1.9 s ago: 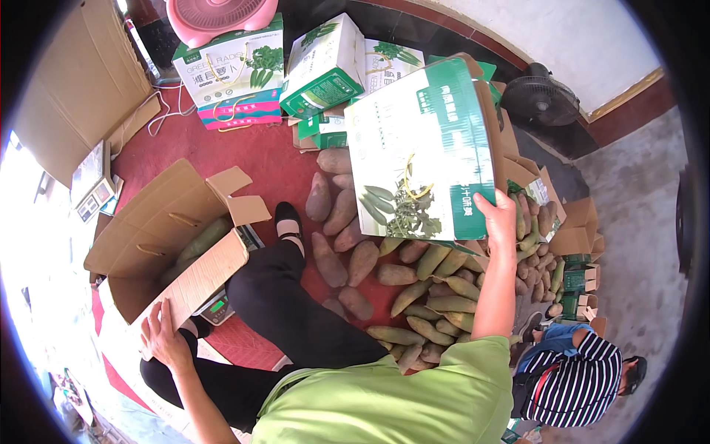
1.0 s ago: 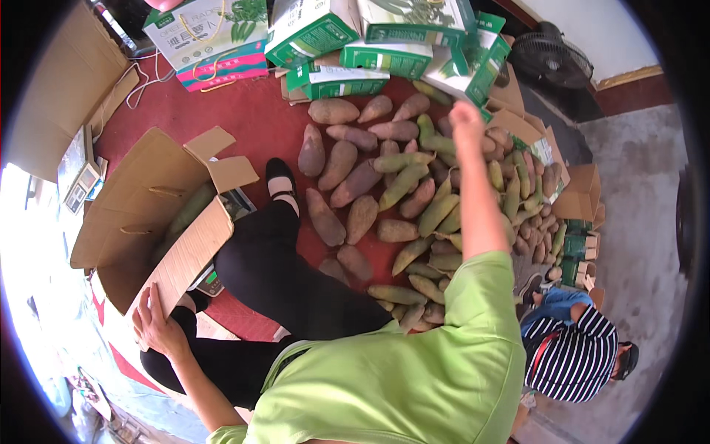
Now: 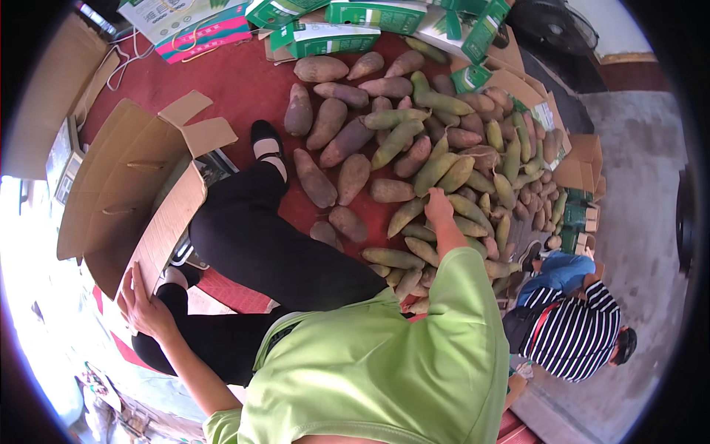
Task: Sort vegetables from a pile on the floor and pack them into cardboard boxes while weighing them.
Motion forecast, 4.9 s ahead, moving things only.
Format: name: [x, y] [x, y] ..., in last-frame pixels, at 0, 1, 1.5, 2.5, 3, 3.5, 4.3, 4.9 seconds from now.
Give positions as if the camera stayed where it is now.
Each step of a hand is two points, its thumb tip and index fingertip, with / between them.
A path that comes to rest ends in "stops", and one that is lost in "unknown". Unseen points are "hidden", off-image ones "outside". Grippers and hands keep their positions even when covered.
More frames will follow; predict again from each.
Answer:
open cardboard box with rope handles: [135, 200] [141, 215] [132, 231] [132, 224] [142, 204] [141, 197] [134, 222] [133, 227]
yellow-green radish with thin root: [470, 211] [470, 211] [439, 153] [95, 267] hidden hidden hidden hidden
tapered green radish: [434, 173] [434, 173] [434, 173] [434, 173] [434, 173] [434, 173] [401, 157] [144, 123]
right hand: [429, 203]/[429, 193] [450, 200]/[449, 196] [462, 150]/[460, 145] [89, 152]/[90, 153] [369, 183]/[367, 179] [448, 158]/[450, 152] [430, 123]/[423, 125] [129, 2]/[115, 26]

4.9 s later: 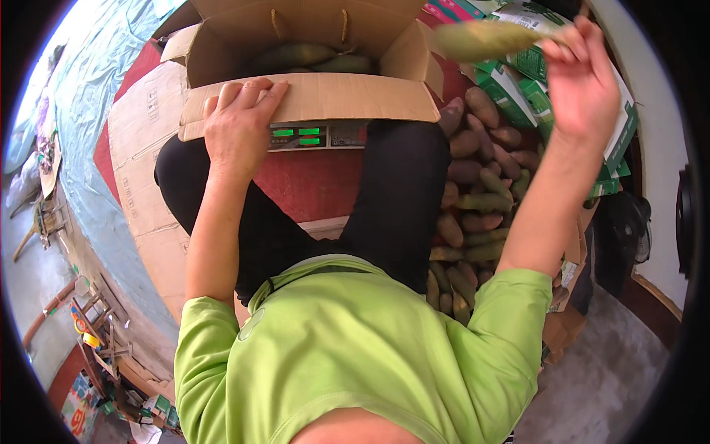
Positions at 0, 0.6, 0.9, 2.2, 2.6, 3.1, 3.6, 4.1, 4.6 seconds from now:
open cardboard box with rope handles: [308, 55] [321, 63] [320, 51] [316, 62] [315, 65] [309, 57] [300, 62] [320, 55] [329, 41]
tapered green radish: [483, 40] [338, 64] hidden hidden hidden hidden hidden hidden hidden
long yellow-green radish: [485, 252] [485, 252] [485, 252] [477, 242] [475, 235] [481, 201] [456, 27] hidden hidden
left hand: [258, 112]/[282, 85] [246, 111]/[275, 82] [240, 108]/[269, 78] [248, 112]/[273, 82] [260, 107]/[277, 81] [262, 115]/[275, 85] [262, 111]/[279, 83] [248, 111]/[274, 84] [239, 102]/[248, 76]
right hand: [595, 38]/[583, 29] [498, 79]/[489, 65] [471, 169]/[469, 163] [481, 235]/[498, 240] [475, 224]/[491, 225] [489, 200]/[501, 194] [489, 40]/[496, 20] [454, 157]/[456, 149] [399, 231]/[400, 229]

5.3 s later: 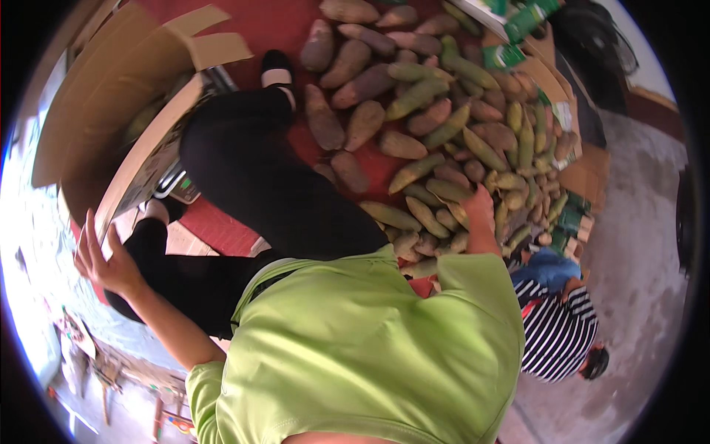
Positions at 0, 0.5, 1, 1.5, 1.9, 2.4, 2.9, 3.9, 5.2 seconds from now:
open cardboard box with rope handles: [124, 117] [121, 139] [100, 152] [111, 148] [121, 128] [124, 119] [124, 133] [100, 155] [97, 176]
long green radish: [449, 191] [446, 189] [421, 132] [147, 63] [138, 132] stops
plump yellow-green radish with long root: [457, 213] [457, 213] [457, 213] [457, 213] [457, 213] [457, 213] [469, 220] [362, 97] [171, 89]
left hand: [108, 220]/[91, 211] [121, 215]/[98, 208] [124, 222]/[105, 218] [123, 218]/[107, 214] [109, 223]/[100, 214] [91, 234]/[86, 222] [97, 232]/[90, 220] [112, 225]/[105, 222] [90, 235]/[81, 223]
right hand: [465, 200]/[477, 184] [458, 209]/[469, 189] [433, 162]/[436, 142] [157, 68]/[134, 31] [368, 77]/[370, 58] [424, 196]/[429, 182] [439, 195]/[438, 195] [445, 60]/[433, 59] [317, 51]/[311, 47]

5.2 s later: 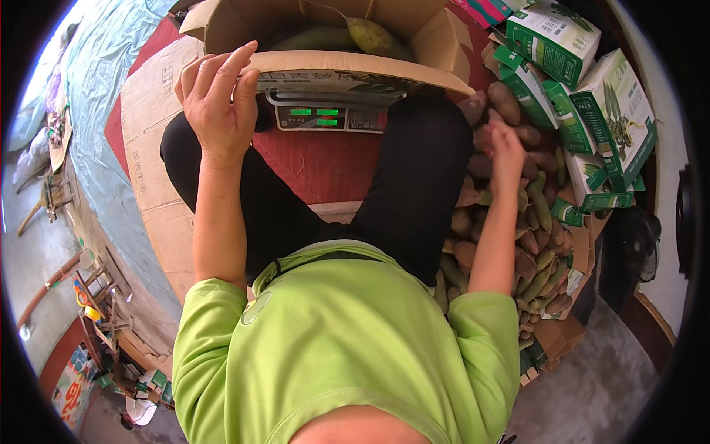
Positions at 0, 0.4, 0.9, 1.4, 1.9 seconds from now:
open cardboard box with rope handles: [331, 36] [339, 38] [340, 22] [313, 17] [285, 6]
left hand: [253, 63]/[254, 44] [259, 64]/[261, 45] [240, 72]/[239, 52] [283, 78]/[287, 74] [241, 54]/[243, 53]
right hand: [495, 128]/[491, 120] [451, 183]/[449, 178] [479, 127]/[476, 120] outside outside

